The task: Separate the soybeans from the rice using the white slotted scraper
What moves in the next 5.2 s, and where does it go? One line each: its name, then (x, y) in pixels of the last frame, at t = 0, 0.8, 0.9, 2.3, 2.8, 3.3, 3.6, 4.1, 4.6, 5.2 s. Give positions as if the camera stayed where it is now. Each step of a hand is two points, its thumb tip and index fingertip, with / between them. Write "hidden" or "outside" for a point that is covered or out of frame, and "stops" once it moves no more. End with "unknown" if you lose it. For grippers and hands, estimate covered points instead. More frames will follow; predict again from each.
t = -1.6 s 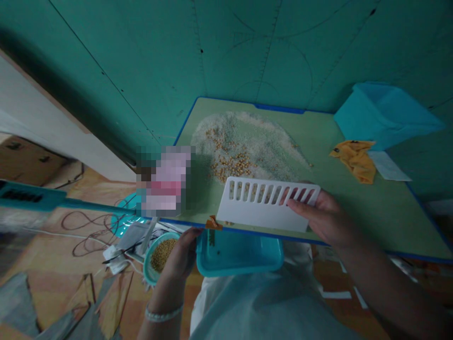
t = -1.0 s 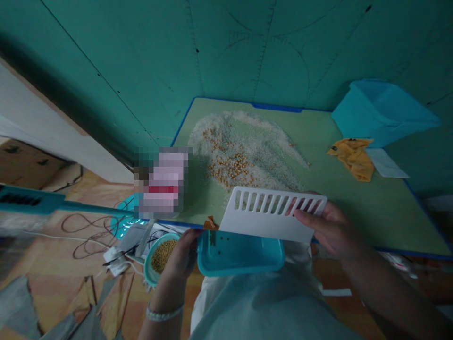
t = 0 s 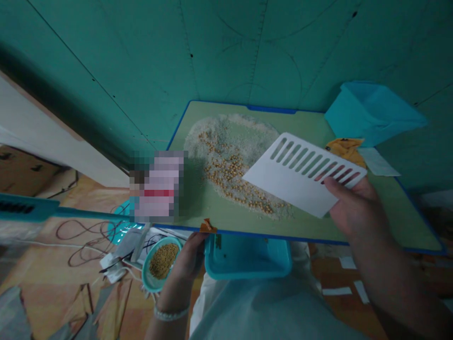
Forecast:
white slotted scraper: (304, 176) (333, 209) (332, 208) (314, 216) (309, 216) (306, 217) (304, 216) (299, 220) (306, 215) (291, 193)
shallow teal rectangular bin: (248, 256) (254, 257) (254, 257) (256, 258) stops
left hand: (212, 232)/(216, 227) (220, 232)/(220, 221) (220, 232)/(220, 221) (221, 232)/(222, 221) (220, 232)/(221, 219) (221, 231)/(222, 221) (221, 231)/(221, 222) (221, 231)/(221, 221) (221, 232)/(222, 220) (224, 231)/(224, 217)
right hand: (322, 177)/(330, 171) (349, 205)/(354, 193) (348, 205)/(353, 193) (336, 213)/(335, 203) (331, 213)/(331, 205) (329, 212)/(329, 209) (326, 211)/(325, 208) (322, 216)/(320, 208) (329, 212)/(327, 207) (315, 193)/(317, 187)

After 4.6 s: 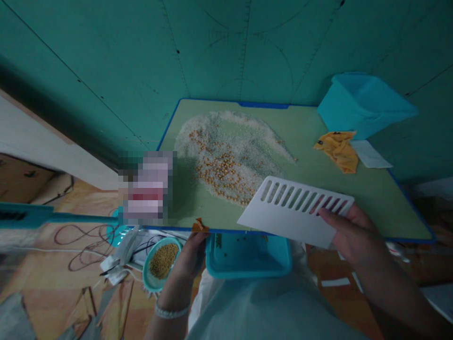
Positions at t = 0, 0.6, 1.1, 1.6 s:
white slotted scraper: (297, 212) (281, 190) (347, 190) hidden
right hand: (318, 208)/(317, 202) (304, 189)/(306, 183) (367, 191)/(376, 174) unknown

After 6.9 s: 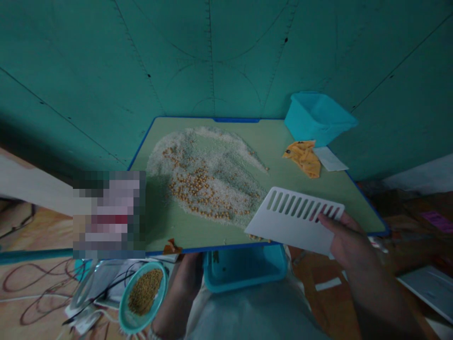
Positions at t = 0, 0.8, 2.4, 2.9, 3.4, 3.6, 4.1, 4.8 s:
white slotted scraper: (297, 220) (313, 227) (299, 223) (296, 224) (292, 227) (298, 221) (317, 198) (304, 202)
shallow teal rectangular bin: (246, 266) (256, 268) (251, 268) stops
left hand: (206, 243)/(203, 232) (215, 245)/(217, 237) (201, 242)/(205, 239) (209, 247)/(206, 244) (208, 247)/(206, 242) stops
right hand: (316, 213)/(316, 205) (334, 218)/(335, 213) (320, 217)/(321, 208) (317, 218)/(315, 208) (314, 219)/(311, 214) (317, 214)/(319, 206) (333, 195)/(336, 188) (321, 197)/(324, 193)

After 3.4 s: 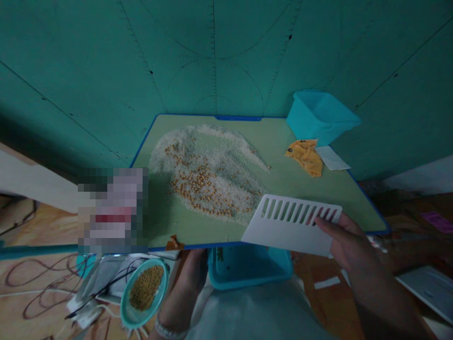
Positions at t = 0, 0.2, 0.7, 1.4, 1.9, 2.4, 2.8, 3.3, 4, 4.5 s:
white slotted scraper: (293, 225) (299, 219) (318, 196) (305, 200) (303, 206) (303, 211) (303, 216) (302, 219) (298, 217) (294, 222)
left hand: (209, 244)/(208, 238) (210, 244)/(208, 238) (209, 242)/(207, 238) (210, 243)/(208, 237) (210, 243)/(209, 238) (212, 243)/(212, 240) (212, 243)/(212, 240) (216, 240)/(218, 234) (213, 242)/(214, 238) (213, 243)/(214, 238)
right hand: (315, 216)/(312, 212) (318, 212)/(320, 205) (334, 193)/(337, 186) (323, 196)/(325, 192) (322, 201)/(324, 195) (324, 208)/(325, 200) (323, 210)/(325, 203) (321, 212)/(322, 204) (318, 211)/(319, 206) (314, 214)/(314, 214)

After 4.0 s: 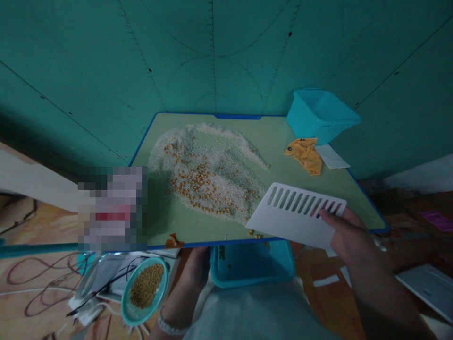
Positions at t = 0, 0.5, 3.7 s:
white slotted scraper: (297, 215) (294, 220) (264, 208)
shallow teal rectangular bin: (253, 263) (252, 264) (231, 259)
left hand: (213, 240)/(214, 236) (213, 241)/(214, 237) (191, 241)/(188, 227)
right hand: (318, 209)/(318, 204) (313, 212)/(313, 212) (282, 203)/(285, 198)

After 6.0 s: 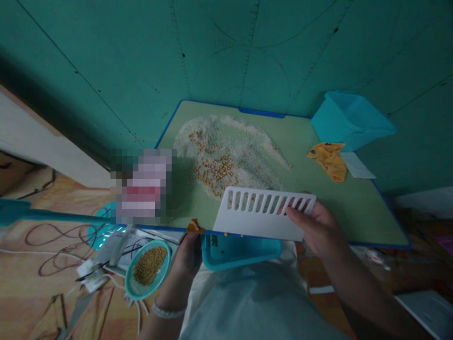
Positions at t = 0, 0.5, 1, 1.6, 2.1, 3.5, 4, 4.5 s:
white slotted scraper: (264, 213) (294, 197) (280, 199) (260, 204) (257, 208) (241, 185) (246, 207) (286, 196)
shallow teal rectangular bin: (241, 251) (240, 250) (239, 249) (229, 249) (236, 250) (215, 249) (213, 250) (219, 250)
right hand: (285, 208)/(285, 203) (315, 195)/(319, 185) (300, 196)/(304, 187) (283, 202)/(283, 196) (279, 205)/(279, 202) (258, 181)/(261, 177) (265, 203)/(266, 198) (306, 203)/(311, 197)

